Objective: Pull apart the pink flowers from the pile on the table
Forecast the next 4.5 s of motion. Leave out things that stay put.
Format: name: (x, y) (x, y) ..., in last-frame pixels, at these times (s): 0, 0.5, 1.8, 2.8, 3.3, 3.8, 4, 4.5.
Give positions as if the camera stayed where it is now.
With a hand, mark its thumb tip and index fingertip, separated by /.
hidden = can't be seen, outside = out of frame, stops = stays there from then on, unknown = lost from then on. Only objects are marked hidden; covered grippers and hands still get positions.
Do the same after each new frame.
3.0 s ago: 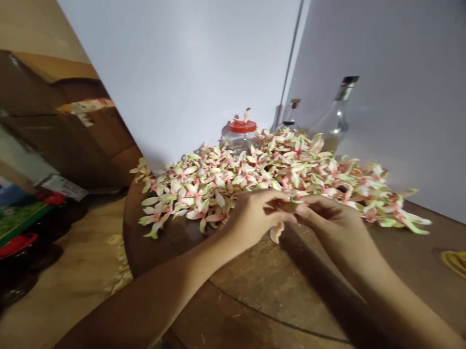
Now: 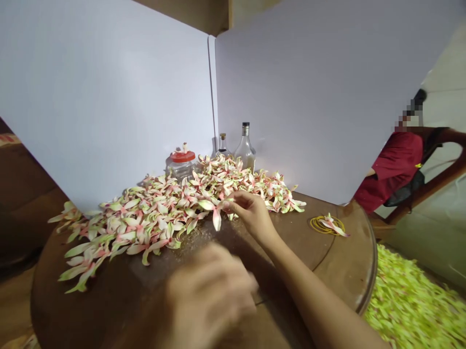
pink and green flower cluster: (216, 208) (214, 227) (204, 226) (201, 213) (221, 204) (215, 214) (221, 211) (209, 221)
pink and green flower layer: hidden hidden hidden (175, 206) (205, 327) hidden hidden hidden
left hand: (225, 258)/(248, 253) (216, 230)/(215, 228) (210, 222)/(206, 222) (167, 203)/(165, 209) (190, 325)/(204, 316) unknown
right hand: (225, 203)/(227, 203) (211, 215)/(213, 216) (208, 216)/(211, 208) (210, 210)/(217, 204) (230, 196)/(234, 194) (221, 207)/(224, 200) (222, 205)/(228, 203) (213, 209)/(213, 213)

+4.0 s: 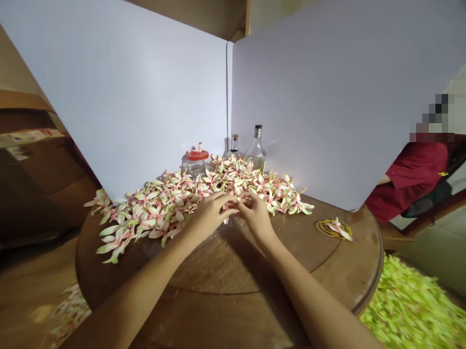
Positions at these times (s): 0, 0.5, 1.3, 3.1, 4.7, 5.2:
pink and green flower cluster: (232, 207) (220, 215) (221, 210) (230, 200) (222, 207) (234, 202)
left hand: (237, 213)/(241, 207) (225, 211)/(226, 207) (223, 207)/(226, 203) unknown
right hand: (233, 201)/(238, 199) (225, 204)/(225, 207) (225, 204)/(227, 203) (239, 195)/(244, 191) (219, 210)/(222, 208) (241, 195)/(243, 196)

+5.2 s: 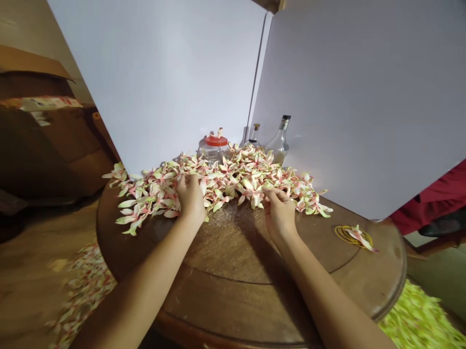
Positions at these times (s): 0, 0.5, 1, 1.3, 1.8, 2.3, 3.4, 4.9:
pink and green flower cluster: (256, 194) (255, 194) (251, 196) (252, 201) (246, 204) (247, 205) (238, 191) (240, 196)
right hand: (264, 187)/(266, 190) (264, 188)/(266, 191) (258, 191)/(261, 196) (257, 191)/(257, 196) (253, 193)/(253, 196) (254, 193)/(256, 194) (248, 195)/(252, 200) (242, 205)/(245, 204)

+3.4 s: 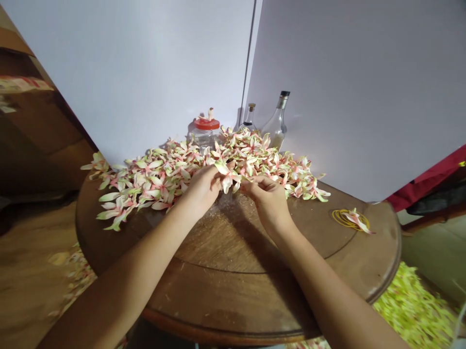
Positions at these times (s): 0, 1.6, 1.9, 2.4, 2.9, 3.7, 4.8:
pink and green flower cluster: (232, 177) (234, 184) (236, 197) (240, 182) (244, 184) (238, 190) (246, 182)
pink and green flower layer: hidden (220, 165) (176, 150) hidden hidden hidden hidden
left hand: (224, 167)/(225, 170) (227, 165)/(226, 170) (180, 138)/(179, 149) unknown
right hand: (243, 181)/(247, 187) (237, 193)/(240, 191) (240, 192)/(242, 192) (244, 182)/(243, 183) (248, 183)/(248, 181) (241, 183)/(242, 185) (255, 173)/(257, 182)

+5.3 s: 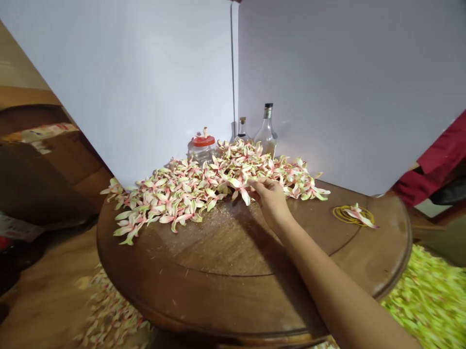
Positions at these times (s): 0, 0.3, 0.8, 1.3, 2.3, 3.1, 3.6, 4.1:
pink and green flower cluster: (241, 187) (243, 187) (236, 193) (228, 198) (227, 199) (230, 191) hidden hidden
right hand: (249, 180)/(253, 185) (250, 180)/(255, 185) (237, 188)/(242, 193) (231, 192)/(233, 194) (230, 190)/(232, 196) (243, 187)/(242, 191) unknown

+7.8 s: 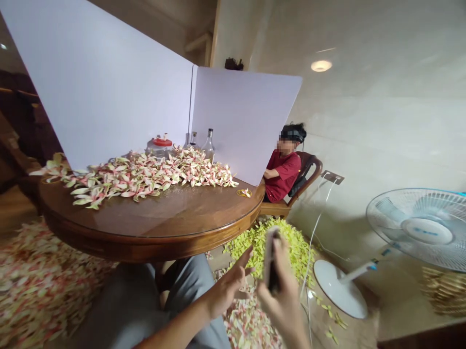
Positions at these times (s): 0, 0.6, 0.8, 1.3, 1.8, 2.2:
left hand: (242, 270)/(250, 254) (174, 245)/(201, 241) (168, 244)/(201, 241) (168, 247)/(204, 242) (165, 246)/(203, 241) (162, 248)/(203, 242)

